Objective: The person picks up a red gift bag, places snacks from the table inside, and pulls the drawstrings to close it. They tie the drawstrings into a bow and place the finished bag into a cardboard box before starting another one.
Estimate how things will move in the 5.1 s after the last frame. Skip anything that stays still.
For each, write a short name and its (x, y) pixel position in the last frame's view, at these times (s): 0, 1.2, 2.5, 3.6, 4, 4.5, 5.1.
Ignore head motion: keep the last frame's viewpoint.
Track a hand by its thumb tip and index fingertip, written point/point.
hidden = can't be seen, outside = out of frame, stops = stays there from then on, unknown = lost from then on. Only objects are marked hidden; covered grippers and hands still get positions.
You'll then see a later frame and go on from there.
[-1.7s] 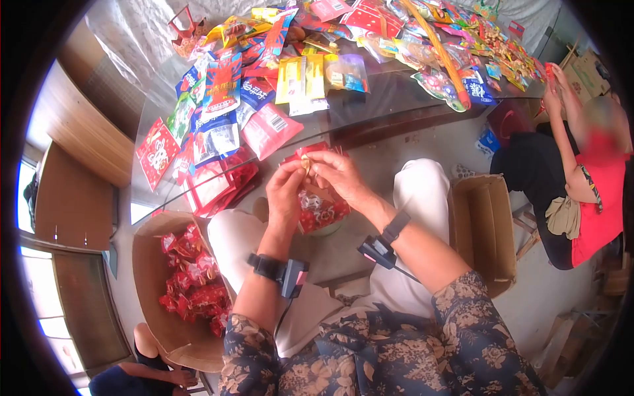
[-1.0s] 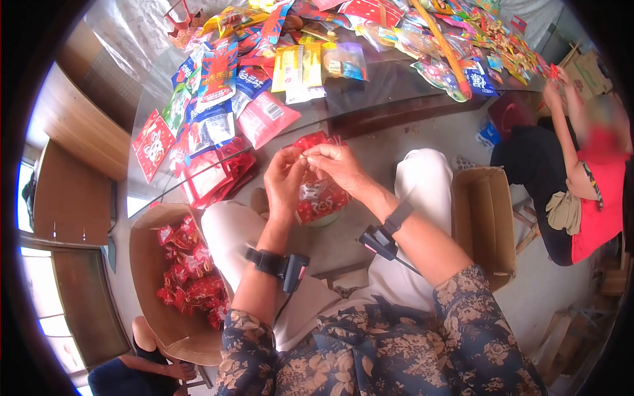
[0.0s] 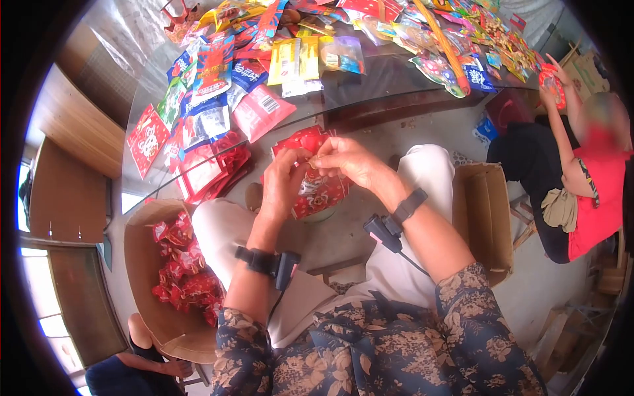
red gift bag with gold drawstrings: (313, 175) (300, 175) (298, 179) (305, 178) stops
left hand: (306, 166)/(308, 157) (306, 158)/(306, 159) (289, 153)/(292, 154) (293, 152)/(299, 155) stops
right hand: (315, 160)/(319, 157) (316, 153)/(318, 151) (318, 182)/(324, 178) (327, 158)/(324, 164) (328, 161)/(327, 167) stops

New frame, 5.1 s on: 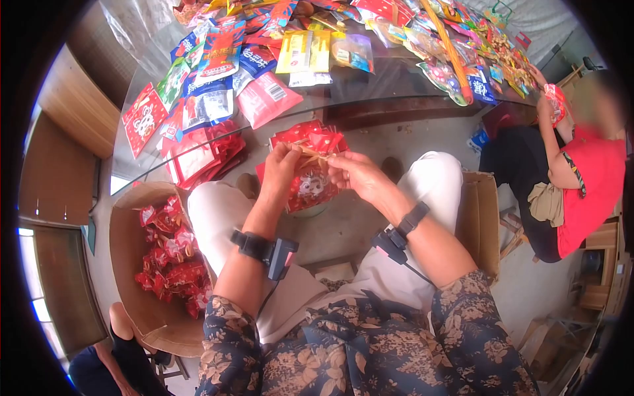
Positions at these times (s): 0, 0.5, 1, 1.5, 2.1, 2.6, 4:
left hand: (296, 145)/(302, 148) (298, 145)/(303, 149) (295, 146)/(299, 149) (294, 146)/(300, 150) (313, 158)/(309, 152) (310, 158)/(305, 154) (315, 155)/(316, 148)
right hand: (330, 159)/(331, 163) (330, 161)/(331, 166) (337, 156)/(338, 161) (324, 167)/(328, 162) (326, 171)/(325, 169) (326, 181)/(332, 176) (322, 162)/(325, 159)

